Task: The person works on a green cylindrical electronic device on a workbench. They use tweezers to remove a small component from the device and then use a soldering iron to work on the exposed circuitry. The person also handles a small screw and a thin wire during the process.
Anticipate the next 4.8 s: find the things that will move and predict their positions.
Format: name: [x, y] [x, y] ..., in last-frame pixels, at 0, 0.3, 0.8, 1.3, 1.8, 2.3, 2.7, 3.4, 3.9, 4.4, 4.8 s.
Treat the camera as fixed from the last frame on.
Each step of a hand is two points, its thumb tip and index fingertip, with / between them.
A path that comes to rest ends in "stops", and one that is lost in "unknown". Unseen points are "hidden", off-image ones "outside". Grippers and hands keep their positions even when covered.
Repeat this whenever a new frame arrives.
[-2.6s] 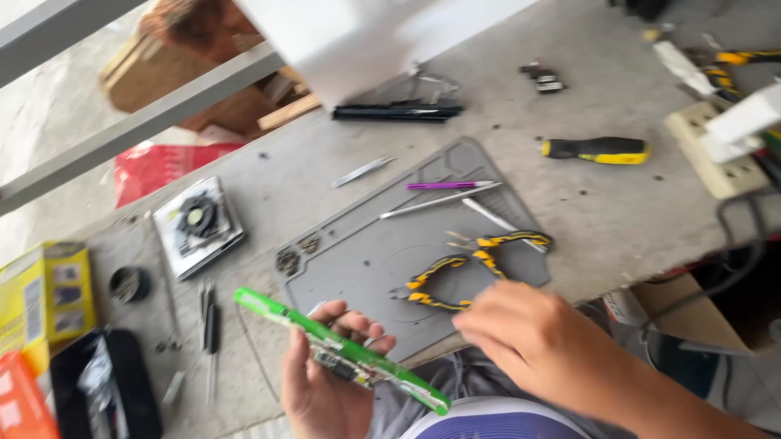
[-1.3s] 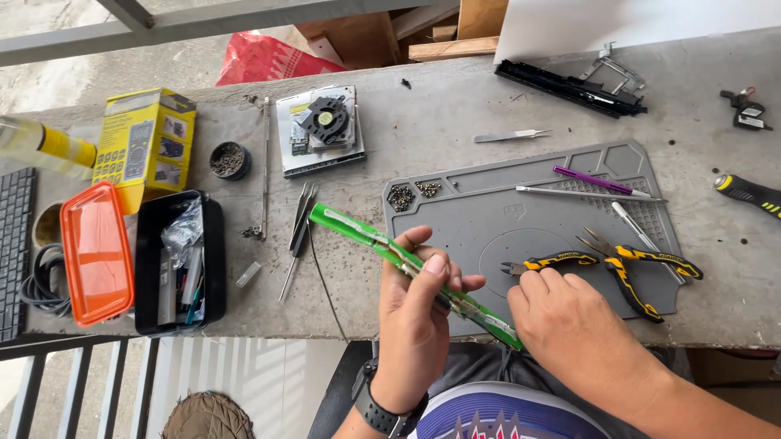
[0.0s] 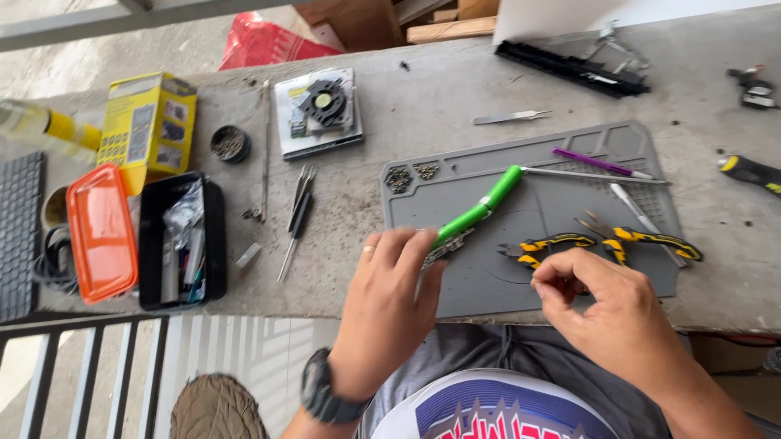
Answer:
yellow and black side cutters: [539, 252] [539, 252] [539, 252] [539, 252] [539, 252] [539, 252] [539, 252] [539, 252] [539, 252] [539, 252] [592, 257]
yellow and black long-nose pliers: [628, 243] [628, 243] [628, 243] [628, 243] [628, 243] [628, 243] [628, 243] [628, 243] [628, 243] [628, 243] [644, 228]
left hand: [437, 263]/[435, 236] [396, 369]/[411, 373] [423, 361]/[419, 369] outside outside outside/[731, 428] [437, 284]/[439, 261] unknown
right hand: [548, 287]/[541, 287] [495, 331]/[491, 338] [570, 380]/[561, 381] outside outside outside [553, 315]/[542, 303] [554, 292]/[572, 244] [542, 290]/[552, 242] [546, 299]/[559, 259] [576, 279]/[606, 253]

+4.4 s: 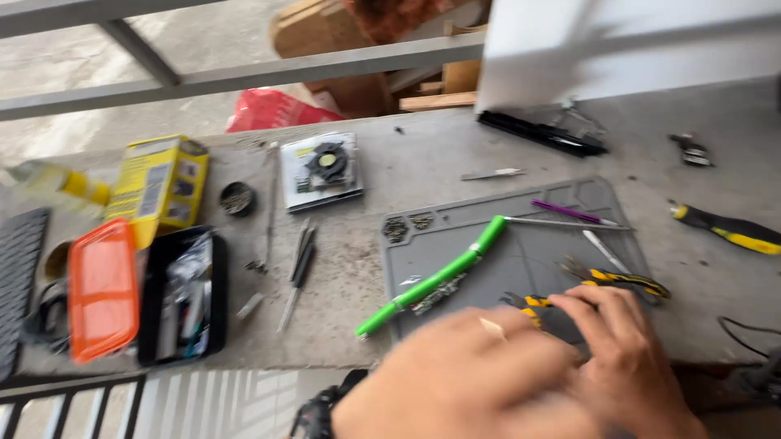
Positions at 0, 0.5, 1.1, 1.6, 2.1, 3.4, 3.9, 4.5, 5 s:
green battery pack with circuit board: [436, 280] [436, 280] [441, 281] [442, 280] [443, 277] [464, 286] [516, 302] [492, 303] [489, 301]
yellow and black side cutters: [532, 306] [585, 300] [632, 275] stops
yellow and black long-nose pliers: [616, 280] [626, 272] [659, 241] stops
thin black wire: [532, 260] [532, 260] [532, 260] [519, 267] [522, 279] hidden hidden [568, 253] [543, 242]
left hand: [548, 354]/[549, 371] [456, 343]/[452, 341] [425, 310]/[423, 312] [414, 314]/[412, 313] [428, 301]/[423, 294] [437, 310]/[436, 296] [473, 305]/[479, 300] [410, 338]/[405, 315] [405, 327]/[406, 312]
right hand: [548, 342]/[556, 303] [573, 322]/[597, 296] [521, 335]/[516, 321] [513, 317]/[515, 325] [697, 284]/[709, 291] [533, 258]/[525, 243] [595, 298]/[583, 283] [574, 265]/[574, 257] [495, 313]/[488, 296]

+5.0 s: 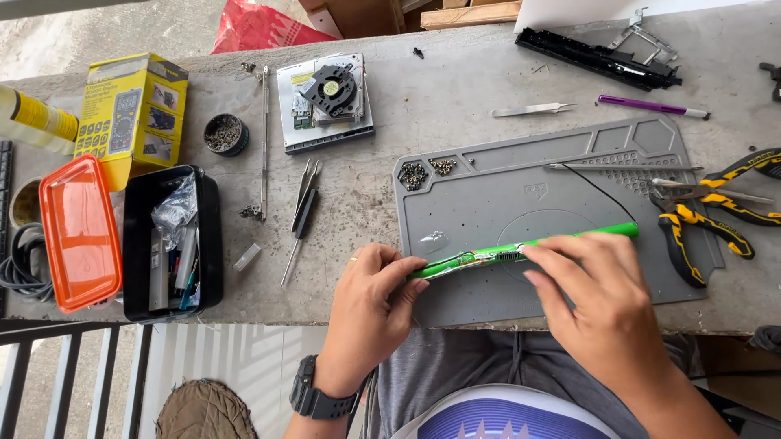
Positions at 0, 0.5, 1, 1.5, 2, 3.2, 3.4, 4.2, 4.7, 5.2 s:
green battery pack with circuit board: [519, 252] [514, 251] [514, 250] [514, 247] [516, 243] [515, 247] [516, 247] [516, 249] [543, 241] [524, 246]
left hand: [423, 280]/[424, 263] [426, 280]/[427, 267] [425, 279]/[427, 267] [420, 274]/[426, 262] [420, 272]/[425, 259] [424, 277]/[428, 264] [424, 276]/[426, 262] [459, 280]/[455, 250] [491, 252]/[495, 242] [406, 312]/[408, 299]
right hand: [533, 268]/[527, 248] [505, 248]/[500, 239] [506, 244]/[499, 235] [514, 233]/[505, 225] [529, 235]/[519, 231] [492, 248]/[495, 249] [495, 247]/[497, 248] [591, 266]/[586, 251] [585, 276]/[576, 266] [459, 311]/[451, 308]

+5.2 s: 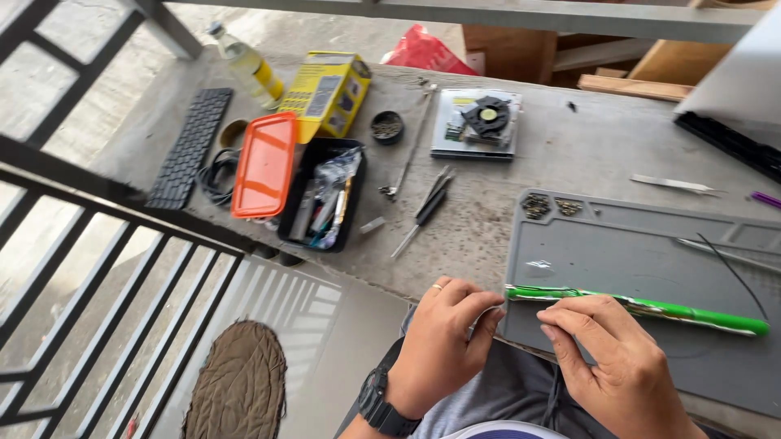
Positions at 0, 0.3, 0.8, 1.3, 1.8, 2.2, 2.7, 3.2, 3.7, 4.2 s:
small metal scissors: hidden hidden hidden hidden hidden [315, 168] [329, 194] [551, 371] [603, 387] [593, 389]
crumpled clear plastic bag: [338, 168] [338, 168] [338, 168] [344, 151] [331, 149] [330, 163] stops
left hand: [498, 310]/[503, 300] [445, 318]/[446, 311] [334, 196]/[340, 185] [345, 173]/[335, 178] [325, 178]/[331, 182] [311, 182]/[310, 158] [335, 207]/[336, 191] [533, 370]/[551, 357] [551, 373]/[599, 374] [550, 377]/[567, 366]
right hand: [550, 324]/[543, 318] [490, 320]/[484, 317] [440, 298]/[435, 296] [454, 286]/[451, 287] [468, 327]/[468, 330] [462, 335]/[459, 328] [467, 333]/[460, 320] [559, 390]/[553, 373] [626, 414]/[598, 399] [613, 399]/[584, 411]

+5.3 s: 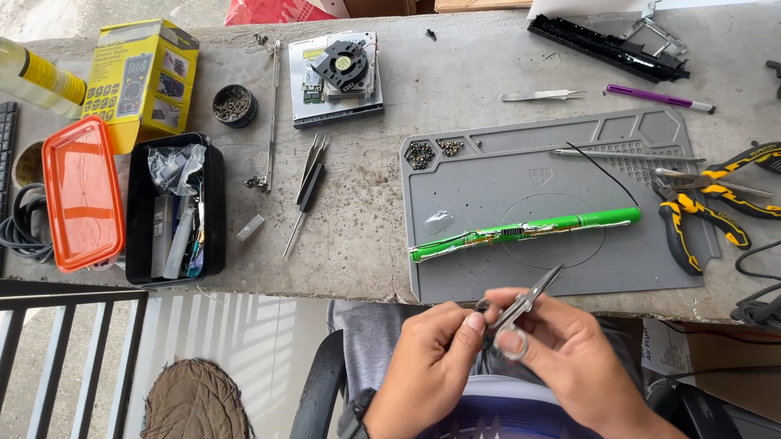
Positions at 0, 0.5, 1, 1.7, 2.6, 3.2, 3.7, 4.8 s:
small metal scissors: [519, 312] [541, 299] [516, 304] [520, 304] [518, 303] [510, 300] [524, 286] [502, 257]
left hand: [481, 317]/[485, 343] [475, 221]/[465, 233] [473, 207]/[458, 232] [462, 230]/[465, 231] [452, 244]/[454, 243] [453, 243]/[454, 246] [466, 234]/[474, 227] [458, 237]/[477, 217]
right hand: [503, 335]/[491, 300] [527, 327]/[522, 301] [508, 337]/[501, 313] [512, 337]/[503, 312] [512, 335]/[503, 308] [506, 335]/[498, 309] [526, 322]/[529, 294] [502, 288]/[530, 297]

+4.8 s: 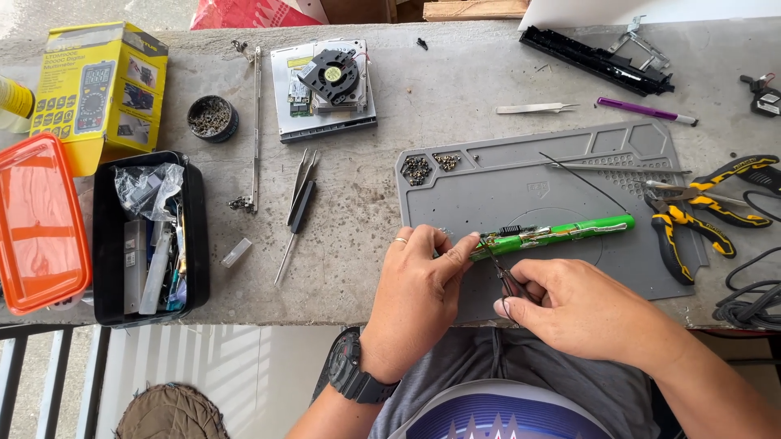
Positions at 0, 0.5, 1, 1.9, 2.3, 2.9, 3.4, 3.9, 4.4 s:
green battery pack with circuit board: [522, 239] [524, 239] [523, 240] [534, 245] [534, 244] [534, 241] [542, 246] [547, 245] [541, 238]
small metal scissors: [503, 273] [505, 275] [500, 274] [507, 279] [509, 281] [522, 304] [550, 299] [580, 303] [587, 298]
left hand: [458, 256]/[479, 236] [456, 257]/[479, 235] [453, 257]/[480, 237] [457, 263]/[492, 244] [457, 262]/[492, 243] [459, 264]/[494, 236] [492, 257]/[497, 238] [535, 262]/[541, 231] [528, 227]/[525, 238]
right hand: [504, 305]/[533, 314] [505, 305]/[543, 312] [499, 303]/[536, 310] [499, 305]/[534, 312] [504, 305]/[539, 313] [523, 327]/[545, 331] [554, 336]/[562, 334] [578, 337]/[581, 333] [587, 331]/[589, 330]

